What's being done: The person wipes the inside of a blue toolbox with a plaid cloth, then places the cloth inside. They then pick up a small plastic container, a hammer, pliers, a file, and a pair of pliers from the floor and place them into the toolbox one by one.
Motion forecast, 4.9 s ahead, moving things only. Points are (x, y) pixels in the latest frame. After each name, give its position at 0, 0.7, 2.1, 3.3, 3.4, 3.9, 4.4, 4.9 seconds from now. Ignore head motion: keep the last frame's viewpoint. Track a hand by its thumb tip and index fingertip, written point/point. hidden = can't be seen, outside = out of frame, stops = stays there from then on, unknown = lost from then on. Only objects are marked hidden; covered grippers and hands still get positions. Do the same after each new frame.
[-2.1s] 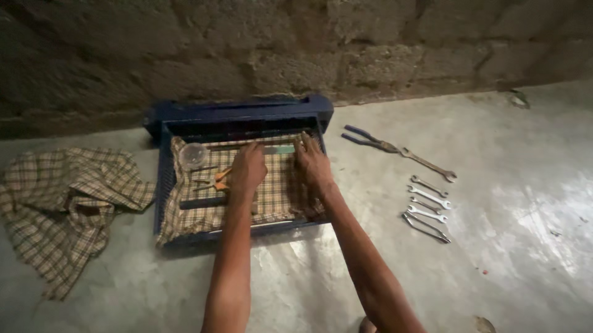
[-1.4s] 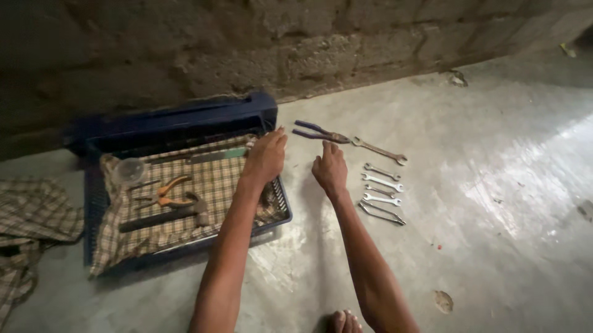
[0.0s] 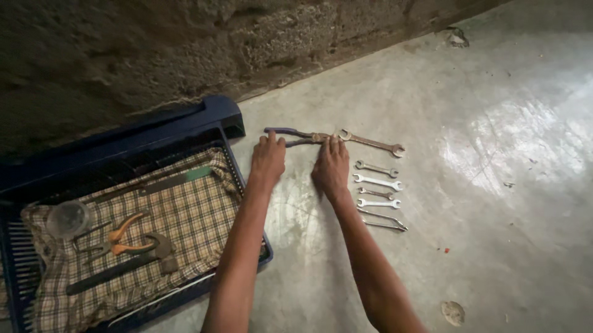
blue-handled pliers: (304, 138) (302, 155) (303, 154) (272, 152) (267, 153) (207, 171) (174, 191) (174, 198)
left hand: (278, 155)/(280, 143) (283, 163)/(285, 162) (291, 134)/(279, 128) (219, 143)/(232, 122) (215, 147)/(225, 125) (148, 162)/(157, 154) (127, 193)/(124, 182) (134, 213)/(128, 197)
right hand: (321, 161)/(328, 138) (314, 161)/(317, 157) (322, 151)/(322, 148) (306, 143)/(291, 147) (299, 141)/(282, 145) (245, 148)/(237, 153) (200, 165)/(201, 178) (201, 174)/(197, 180)

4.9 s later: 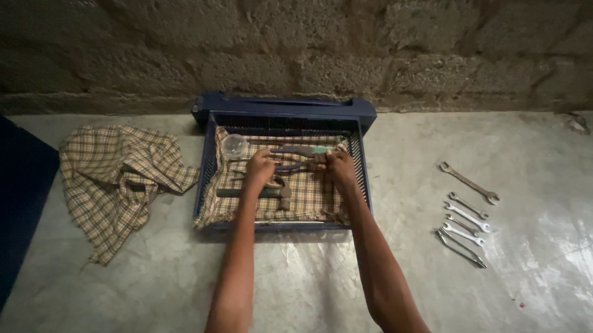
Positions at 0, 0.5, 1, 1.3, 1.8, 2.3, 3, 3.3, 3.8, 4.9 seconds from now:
left hand: (270, 161)/(268, 150) (274, 171)/(273, 152) (273, 176)/(271, 155) (273, 175)/(273, 155) (274, 175)/(273, 149) (275, 177)/(273, 151) (271, 173)/(263, 162) (275, 173)/(270, 163) (275, 169)/(272, 160) (301, 188)/(291, 162)
right hand: (327, 150)/(322, 155) (324, 156)/(324, 156) (318, 162)/(325, 159) (334, 160)/(333, 157) (326, 170)/(327, 164) (329, 166)/(334, 155) (323, 180)/(331, 157) (323, 181)/(330, 158) (324, 176)/(330, 155) (320, 186)/(328, 159)

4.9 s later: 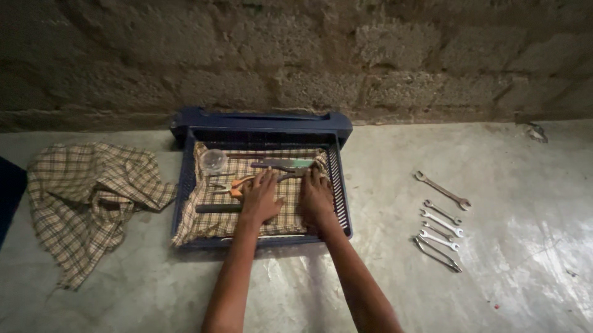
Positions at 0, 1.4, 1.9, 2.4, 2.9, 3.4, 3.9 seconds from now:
left hand: (284, 200)/(273, 173) (277, 192)/(276, 171) (310, 173)/(313, 153) (340, 167)/(344, 155) (381, 184)/(387, 176) (404, 195)/(410, 180) (410, 201)/(416, 178)
right hand: (303, 197)/(309, 170) (305, 197)/(312, 170) (322, 173)/(331, 141) (395, 191)/(410, 175) (431, 213)/(444, 202) (457, 215)/(473, 202) (467, 217)/(477, 203)

